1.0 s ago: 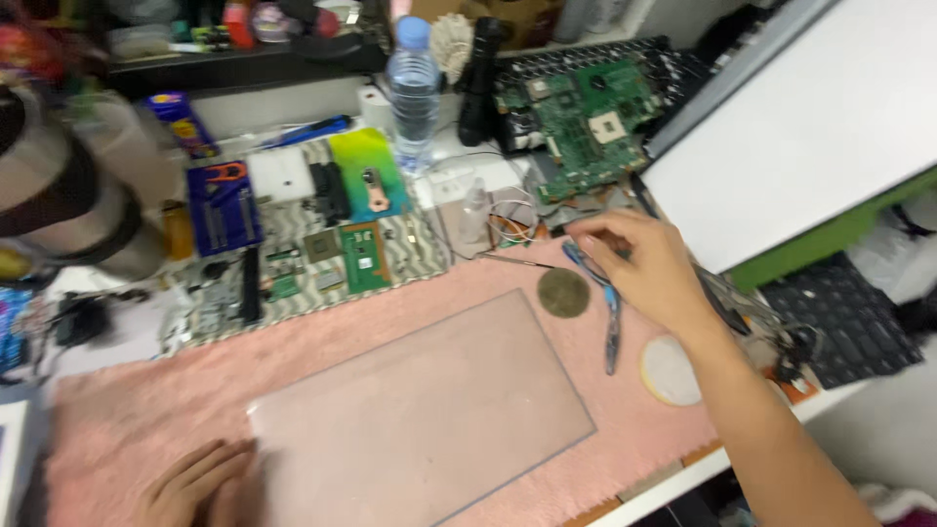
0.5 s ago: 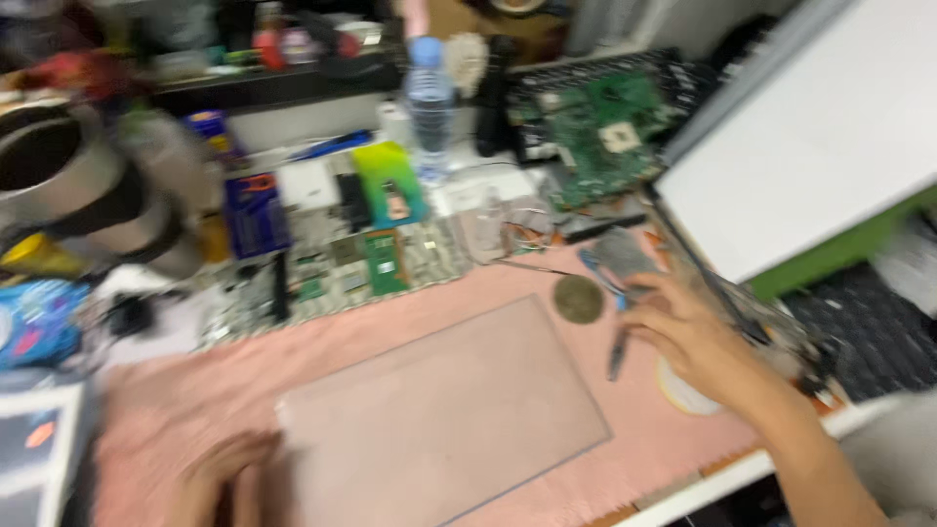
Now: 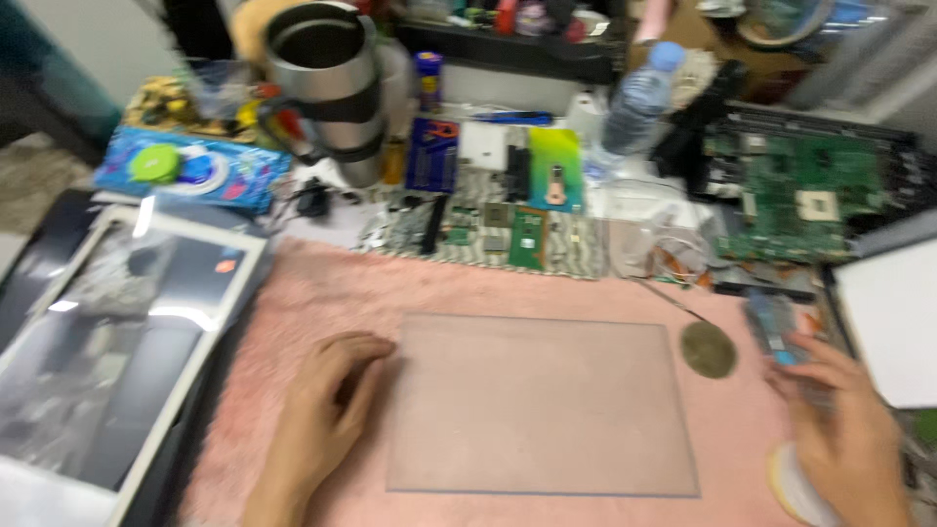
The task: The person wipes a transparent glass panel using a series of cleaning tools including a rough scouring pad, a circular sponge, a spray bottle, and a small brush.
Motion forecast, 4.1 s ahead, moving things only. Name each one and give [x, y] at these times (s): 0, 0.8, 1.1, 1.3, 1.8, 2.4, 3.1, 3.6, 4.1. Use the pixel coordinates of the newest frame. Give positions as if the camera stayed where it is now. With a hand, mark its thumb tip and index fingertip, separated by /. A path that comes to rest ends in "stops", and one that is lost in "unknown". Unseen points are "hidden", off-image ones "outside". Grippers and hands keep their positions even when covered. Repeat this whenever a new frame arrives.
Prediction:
blue and gray toothbrush: [783, 351] [493, 340] [476, 356] [476, 417] [487, 413] [534, 326] [486, 481] [526, 324] [511, 324]
transparent glass panel: [539, 404] [539, 404] [539, 404] [539, 404] [539, 404] [539, 404] [539, 404] [539, 404] [506, 396]
left hand: [381, 368]/[393, 354] [382, 360]/[379, 338] [368, 368]/[386, 325] [371, 374]/[393, 321] [388, 369]/[394, 326] [393, 375]/[391, 320] [396, 372]/[392, 327] [395, 369]/[390, 326] [371, 357]/[375, 327]
right hand: [797, 392]/[790, 374] [466, 332]/[460, 324] [451, 354]/[441, 350] [448, 412]/[439, 407] [455, 420]/[450, 412] [502, 327]/[495, 314] [458, 477]/[447, 474] [503, 329]/[496, 314] [488, 323]/[482, 312]

